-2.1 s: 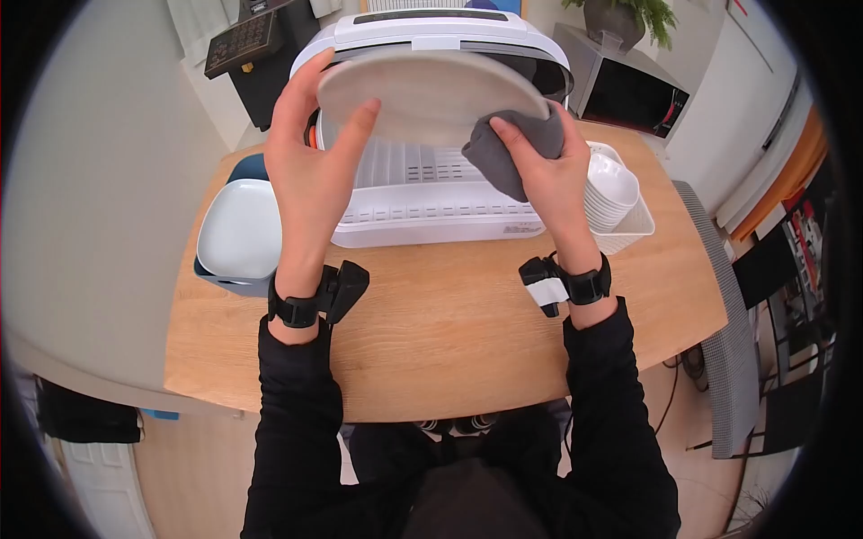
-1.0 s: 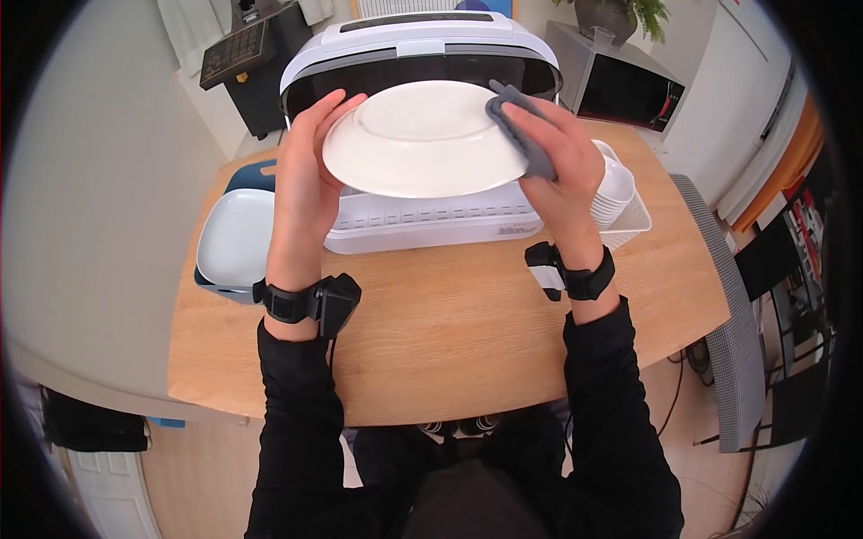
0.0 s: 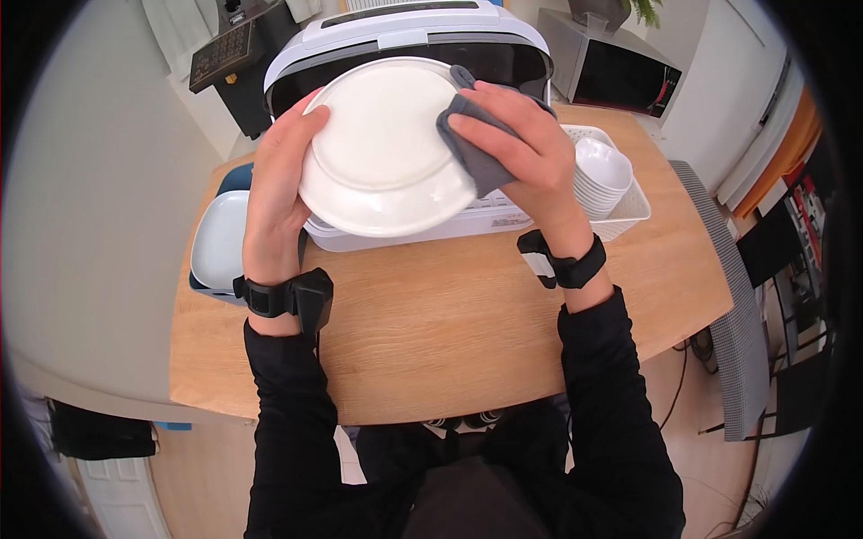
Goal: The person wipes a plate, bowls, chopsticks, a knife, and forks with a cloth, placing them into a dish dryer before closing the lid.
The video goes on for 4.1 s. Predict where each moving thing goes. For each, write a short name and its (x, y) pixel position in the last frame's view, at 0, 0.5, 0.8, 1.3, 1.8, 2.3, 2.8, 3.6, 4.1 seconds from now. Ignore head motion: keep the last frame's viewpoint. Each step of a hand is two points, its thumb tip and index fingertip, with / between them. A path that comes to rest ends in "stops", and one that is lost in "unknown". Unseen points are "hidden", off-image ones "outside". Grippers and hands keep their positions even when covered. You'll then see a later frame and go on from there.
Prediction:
round white plate: (394, 146) (408, 203) (405, 181) (408, 187) (414, 116) (447, 115) (438, 125) (429, 175) (435, 205)
gray cloth: (475, 137) (490, 130) (545, 114) (431, 126) (453, 139) (487, 165) (517, 178) (568, 117) (438, 148)
left hand: (322, 107)/(339, 91) (355, 142)/(373, 108) (364, 130)/(356, 96) (423, 185)/(395, 115) (422, 157)/(391, 99) (434, 175)/(458, 128) (406, 166)/(411, 119) (343, 123)/(370, 123) (378, 137)/(399, 130)
right hand: (471, 141)/(454, 118) (480, 132)/(469, 106) (566, 79)/(572, 65) (429, 165)/(415, 127) (470, 116)/(472, 85) (519, 96)/(484, 79) (514, 109)/(484, 92) (589, 65)/(576, 65) (426, 170)/(419, 138)

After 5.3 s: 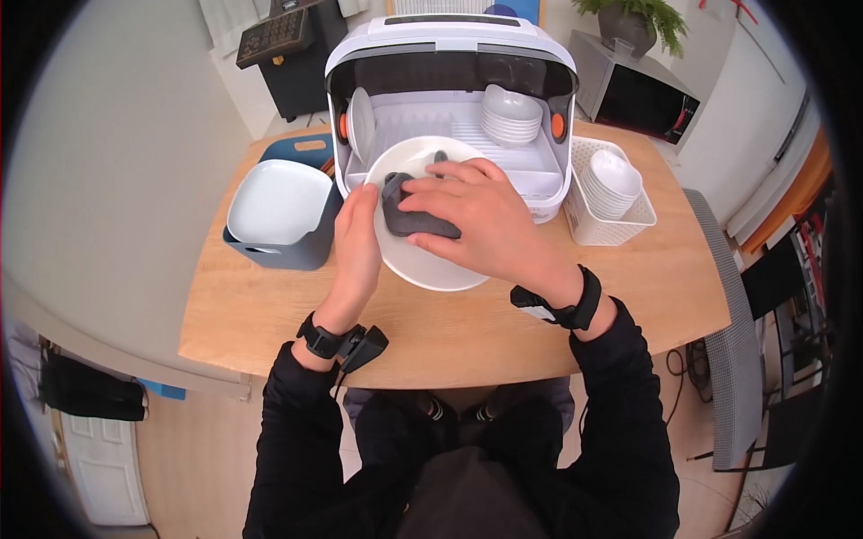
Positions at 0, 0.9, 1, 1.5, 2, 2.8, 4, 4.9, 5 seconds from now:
round white plate: (436, 213) (439, 238) (428, 229) (437, 238) (431, 234) (381, 125) (386, 113) (380, 122) (380, 119)
gray cloth: (415, 210) (412, 267) (424, 282) (443, 169) (421, 264) (508, 201) (509, 201) (509, 211) (507, 211)
left hand: (365, 186)/(387, 179) (359, 215)/(386, 211) (351, 213)/(374, 206) (363, 215)/(385, 208) (365, 213)/(386, 207) (357, 117)/(352, 85) (373, 106)/(376, 74) (366, 96)/(369, 65) (364, 94)/(367, 63)
right hand: (423, 233)/(412, 203) (432, 290)/(413, 271) (453, 308)/(429, 291) (461, 203)/(444, 177) (447, 294)/(426, 275) (498, 191)/(493, 175) (500, 191)/(496, 174) (501, 202)/(497, 185) (500, 202)/(495, 185)

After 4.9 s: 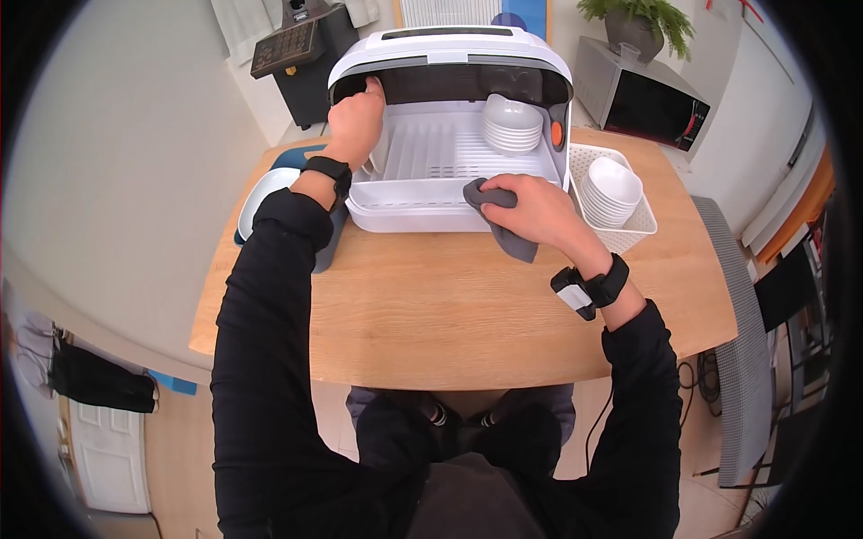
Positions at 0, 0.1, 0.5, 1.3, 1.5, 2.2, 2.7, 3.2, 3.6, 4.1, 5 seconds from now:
gray cloth: (500, 218) (498, 218) (494, 218) (488, 218) (487, 215) (489, 182) (487, 188) (485, 180) (511, 137) (460, 153) (433, 138)
pale blue square plate: (266, 195) (266, 195) (266, 195) (266, 195) (266, 195) (283, 208) (277, 202) (259, 177) (403, 165) (466, 185) (424, 146)
left hand: (366, 108)/(369, 78) (364, 106)/(367, 75) (361, 108)/(365, 79) (368, 109)/(357, 96) (358, 109)/(349, 106) (263, 192)/(256, 188) (253, 173)/(248, 177) (209, 153)/(215, 152) (344, 119)/(356, 119) (430, 132)/(436, 139) (394, 114)/(402, 120)
right hand: (491, 210)/(489, 193) (490, 210)/(488, 193) (484, 210)/(483, 193) (477, 211)/(476, 193) (475, 206)/(474, 186) (480, 170)/(484, 151) (476, 175)/(480, 156) (474, 164)/(476, 145) (500, 130)/(511, 101) (449, 160)/(451, 137) (436, 165)/(431, 136)

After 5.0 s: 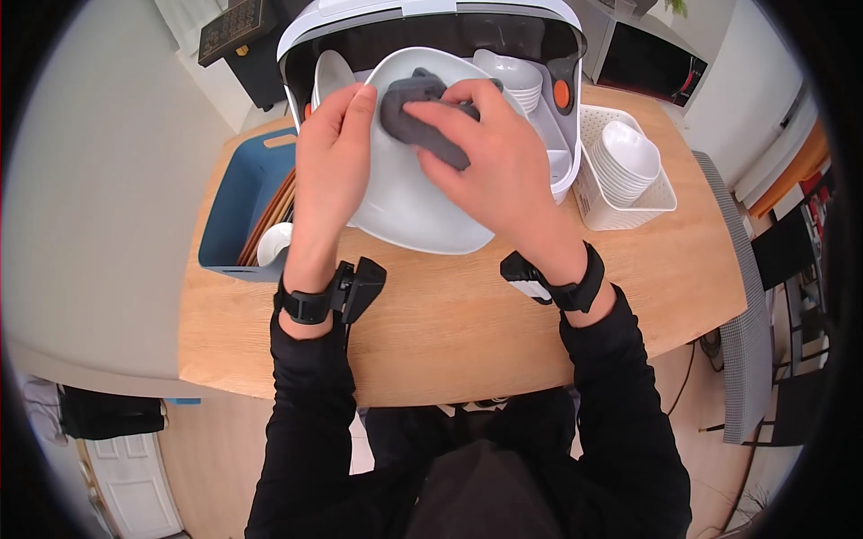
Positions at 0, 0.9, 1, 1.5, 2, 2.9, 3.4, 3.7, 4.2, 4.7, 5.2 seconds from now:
gray cloth: (421, 116) (485, 93) (460, 98) (479, 190) (479, 80) (526, 96) (562, 136) (558, 111) (551, 100) (549, 165) (473, 149)
pale blue square plate: (425, 155) (469, 133) (474, 136) (455, 123) (491, 149) (505, 173) (521, 139) (503, 122) (479, 126) (449, 183) (446, 190)
left hand: (363, 88)/(374, 94) (378, 95)/(387, 90) (383, 95)/(394, 91) (353, 88)/(364, 85) (392, 93)/(402, 85) (423, 124)/(431, 93) (413, 128)/(440, 88) (399, 137)/(398, 101) (340, 110)/(362, 128) (387, 154)/(401, 149) (401, 175)/(398, 155)
right hand: (428, 152)/(418, 115) (487, 120)/(482, 93) (468, 134)/(458, 105) (496, 211)/(482, 191) (486, 118)/(479, 75) (515, 107)/(505, 52) (533, 122)/(530, 89) (546, 100)/(539, 69) (556, 100)/(542, 79) (531, 178)/(525, 131) (464, 117)/(475, 96)

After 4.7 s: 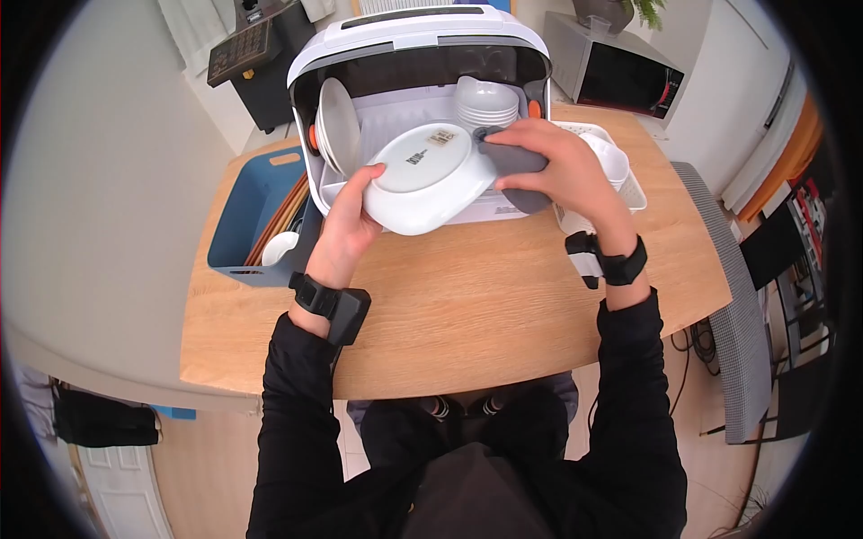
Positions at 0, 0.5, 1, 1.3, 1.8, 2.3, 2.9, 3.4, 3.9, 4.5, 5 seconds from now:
gray cloth: (516, 168) (454, 161) (380, 180) (411, 167) (395, 157) (430, 183) (403, 119) (491, 154) (528, 200) (483, 217) (530, 228)
pale blue square plate: (429, 175) (427, 188) (425, 210) (424, 201) (416, 198) (389, 184) (405, 164) (446, 157) (443, 188) (433, 156) (438, 206)
left hand: (382, 166)/(394, 164) (394, 185)/(391, 169) (395, 192)/(385, 175) (397, 193)/(385, 174) (388, 191)/(370, 168) (364, 185)/(342, 160) (406, 178)/(365, 115) (409, 210)/(421, 151) (397, 226)/(435, 185) (386, 168)/(385, 149) (370, 186)/(372, 156)
right hand: (502, 180)/(495, 141) (446, 133)/(455, 116) (395, 184)/(386, 177) (404, 159)/(403, 149) (397, 161)/(391, 151) (440, 198)/(428, 183) (418, 152)/(400, 125) (504, 105)/(482, 101) (513, 165)/(493, 168) (490, 175)/(489, 149) (496, 181)/(478, 181)

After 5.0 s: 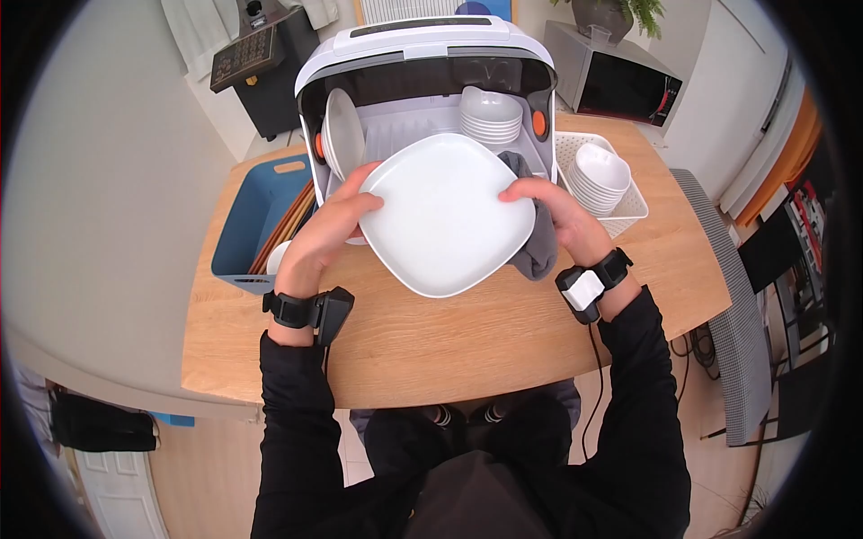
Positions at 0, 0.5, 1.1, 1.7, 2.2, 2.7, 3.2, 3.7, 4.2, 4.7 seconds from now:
gray cloth: (537, 236) (508, 234) (496, 137) (515, 245) (518, 213) (531, 224) (538, 223) (538, 223) (538, 224) (507, 194)
pale blue square plate: (446, 214) (441, 177) (474, 216) (443, 181) (389, 137) (374, 119) (370, 127) (373, 128) (374, 130) (362, 132)
left hand: (379, 194)/(380, 164) (401, 192)/(382, 154) (423, 211)/(421, 168) (397, 193)/(383, 153) (351, 152)/(335, 90) (347, 113)/(335, 71) (353, 109)/(349, 70) (358, 115)/(354, 80) (355, 113)/(354, 84) (309, 161)/(306, 159)
right hand: (504, 190)/(485, 189) (498, 168)/(478, 169) (510, 190)/(486, 178) (488, 214)/(467, 198) (521, 147)/(495, 170) (533, 159)/(508, 180) (541, 159)/(515, 179) (538, 160)/(512, 175) (536, 160)/(514, 178) (524, 151)/(496, 153)

